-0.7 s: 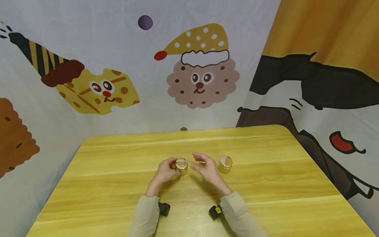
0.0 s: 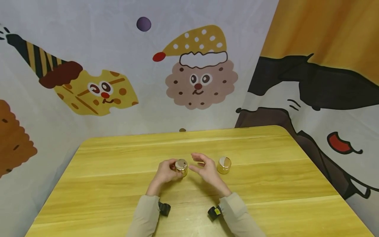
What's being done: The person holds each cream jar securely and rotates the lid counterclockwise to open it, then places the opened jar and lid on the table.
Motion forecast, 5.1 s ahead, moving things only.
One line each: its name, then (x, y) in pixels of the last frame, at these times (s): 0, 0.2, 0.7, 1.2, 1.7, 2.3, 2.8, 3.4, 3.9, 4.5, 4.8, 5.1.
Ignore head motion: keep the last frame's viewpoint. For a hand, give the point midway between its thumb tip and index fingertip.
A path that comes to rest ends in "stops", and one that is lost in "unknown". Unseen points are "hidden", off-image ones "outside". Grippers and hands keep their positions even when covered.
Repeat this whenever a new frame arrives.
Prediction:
gold cream jar with white inner seal: (182, 170) (182, 170) (186, 164) (190, 162) (195, 161) (198, 161) (197, 161) stops
gold jar lid with white interior: (181, 164) (182, 163) (186, 158) (190, 155) (196, 155) (199, 154) (199, 155) stops
left hand: (183, 170) (183, 169) (187, 164) (193, 162) (197, 160) stops
right hand: (191, 161) (191, 160) (193, 156) (196, 154) (198, 154) (199, 155) stops

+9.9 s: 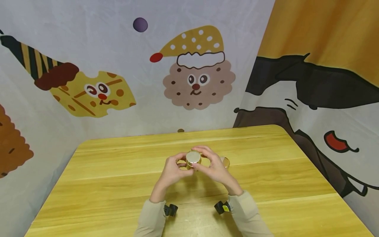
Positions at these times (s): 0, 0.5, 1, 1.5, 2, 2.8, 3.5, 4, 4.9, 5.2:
gold cream jar with white inner seal: (192, 164) (192, 165) (192, 165) (192, 164) (192, 164) (190, 163) (183, 163) (177, 164) (171, 165) (171, 165)
gold jar lid with white interior: (193, 157) (194, 158) (194, 157) (193, 158) (194, 156) (198, 156) (204, 156) (209, 157) (223, 158) (226, 159)
left hand: (195, 164) (195, 164) (196, 164) (195, 164) (194, 165) (192, 165) (184, 165) (179, 166) (172, 167) (173, 167)
right hand: (194, 157) (194, 158) (195, 157) (193, 159) (193, 158) (199, 157) (204, 157) (209, 158) (223, 160) (226, 162)

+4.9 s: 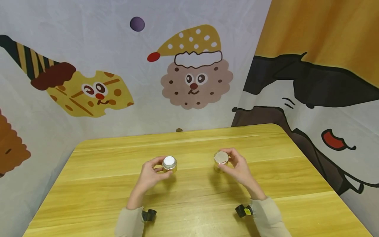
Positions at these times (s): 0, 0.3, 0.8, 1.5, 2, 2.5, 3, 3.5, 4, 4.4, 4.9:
gold jar lid with white interior: (221, 157) (224, 158) (224, 159) (226, 159) (226, 160) (226, 162) (226, 167) (224, 177) (224, 183) stops
right hand: (221, 159) (224, 161) (224, 160) (223, 160) (226, 161) (225, 163) (225, 169) (223, 180) (224, 187) stops

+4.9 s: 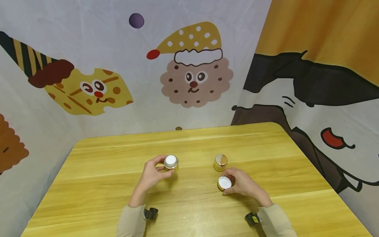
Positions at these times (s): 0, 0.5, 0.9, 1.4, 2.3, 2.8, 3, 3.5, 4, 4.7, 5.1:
gold cream jar with white inner seal: (171, 163) (171, 164) (171, 164) (171, 165) (168, 170) (167, 172) (167, 172) stops
left hand: (172, 166) (172, 166) (172, 166) (172, 167) (169, 172) (168, 174) (168, 175) (168, 176) (168, 177) (170, 175) (180, 162)

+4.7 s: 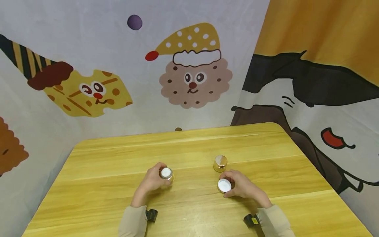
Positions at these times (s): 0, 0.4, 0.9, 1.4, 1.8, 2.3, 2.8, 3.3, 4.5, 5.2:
closed gold cream jar: (220, 163) (220, 163) (220, 163) (220, 163) (220, 163) (221, 163) (220, 163) (217, 162) (202, 155) (195, 153)
left hand: (170, 176) (179, 163) (203, 159) (213, 162) (218, 163) (220, 166) (222, 166) (219, 166) (203, 159) (197, 157)

